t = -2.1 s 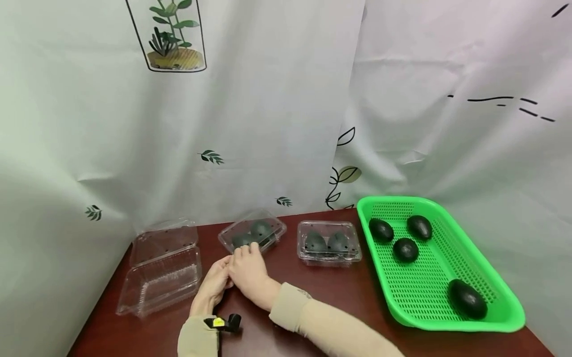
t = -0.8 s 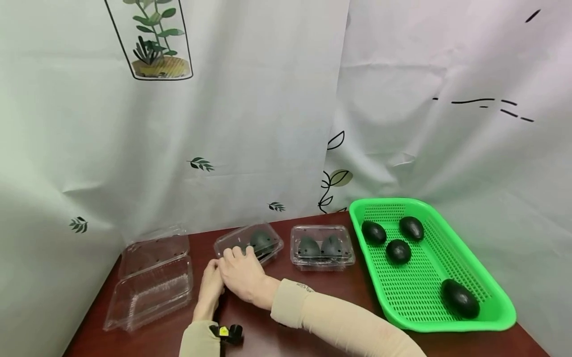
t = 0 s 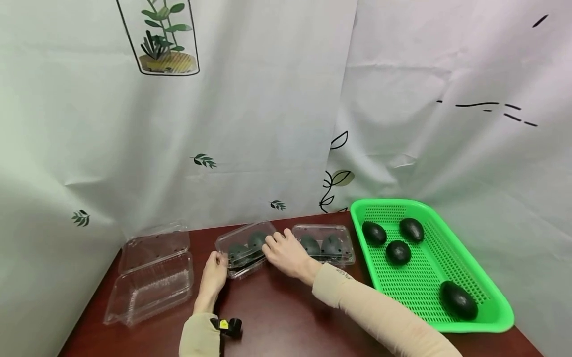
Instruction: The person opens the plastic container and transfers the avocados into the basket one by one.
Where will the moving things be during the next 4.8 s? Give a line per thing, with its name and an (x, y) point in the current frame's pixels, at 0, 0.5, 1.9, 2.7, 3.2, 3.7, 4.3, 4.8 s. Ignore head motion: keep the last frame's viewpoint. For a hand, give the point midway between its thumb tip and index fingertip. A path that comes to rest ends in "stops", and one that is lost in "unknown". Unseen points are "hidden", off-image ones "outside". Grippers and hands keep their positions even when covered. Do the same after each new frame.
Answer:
right hand: (265, 251) (263, 242) (244, 197) (249, 199) (240, 224) (228, 249) (226, 259) (223, 256)

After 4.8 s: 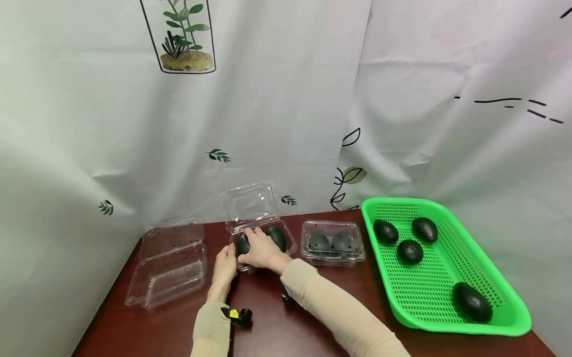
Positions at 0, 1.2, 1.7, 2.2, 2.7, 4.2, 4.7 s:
dark green avocado: (247, 245) (295, 214) (347, 216) (391, 226) (395, 252) (399, 256) (399, 256)
right hand: (235, 249) (286, 220) (340, 221) (388, 227) (390, 256) (375, 230) (325, 200)

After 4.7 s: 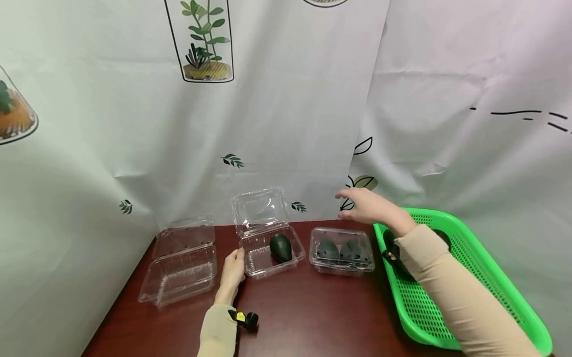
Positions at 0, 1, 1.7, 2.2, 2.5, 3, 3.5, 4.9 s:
dark green avocado: (281, 248) (280, 249) (269, 249) (266, 249) (266, 248) (284, 228) (337, 209) (413, 226)
right hand: (335, 207) (267, 238) (258, 252) (254, 253) (255, 252) (274, 231) (327, 211) (404, 225)

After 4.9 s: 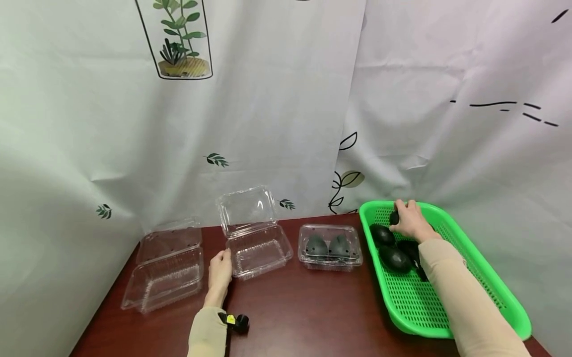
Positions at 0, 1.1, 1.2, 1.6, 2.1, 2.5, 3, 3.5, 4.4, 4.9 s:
clear plastic clamshell container: (255, 238) (250, 242) (248, 243) (245, 243) (244, 250) stops
dark green avocado: (399, 219) (399, 228) (399, 228) (399, 229) (404, 234) stops
left hand: (222, 258) (218, 258) (217, 258) (215, 254) (218, 246) (227, 238) (263, 239) (292, 246) (294, 238) (294, 245)
right hand: (391, 218) (390, 226) (390, 225) (390, 227) (372, 217) (346, 218) (312, 241) (294, 257) (300, 262) (299, 259)

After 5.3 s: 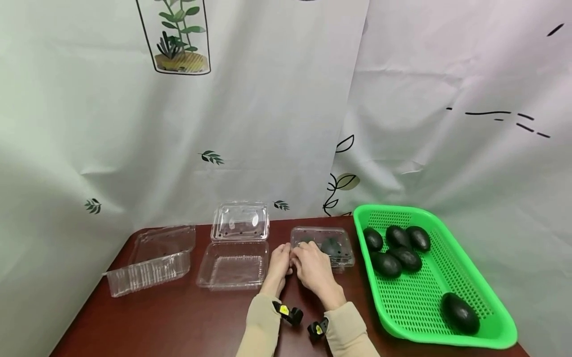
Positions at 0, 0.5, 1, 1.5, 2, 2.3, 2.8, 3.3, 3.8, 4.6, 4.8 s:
clear plastic clamshell container: (322, 249) (321, 250) (320, 248) (320, 247) (318, 248) (316, 247) (312, 245) (311, 242) stops
right hand: (289, 263) (289, 264) (290, 258) (291, 257) (316, 258) (315, 260) (312, 239) (307, 209) (300, 203) (295, 206) (295, 219)

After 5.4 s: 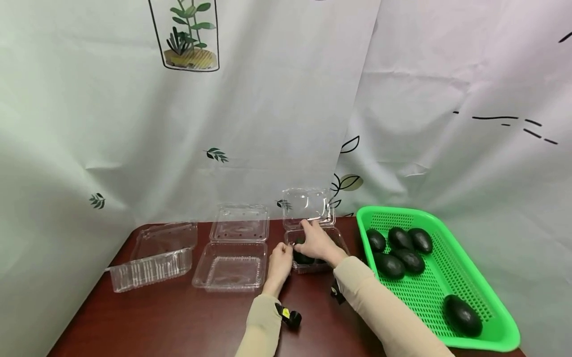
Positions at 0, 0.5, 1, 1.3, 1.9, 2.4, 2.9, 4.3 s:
dark green avocado: (303, 251) (301, 248) (300, 244) (307, 227) (355, 214) (407, 250) (401, 282) (413, 285)
right hand: (293, 238) (291, 248) (290, 242) (297, 230) (345, 219) (400, 251) (395, 290) (359, 246)

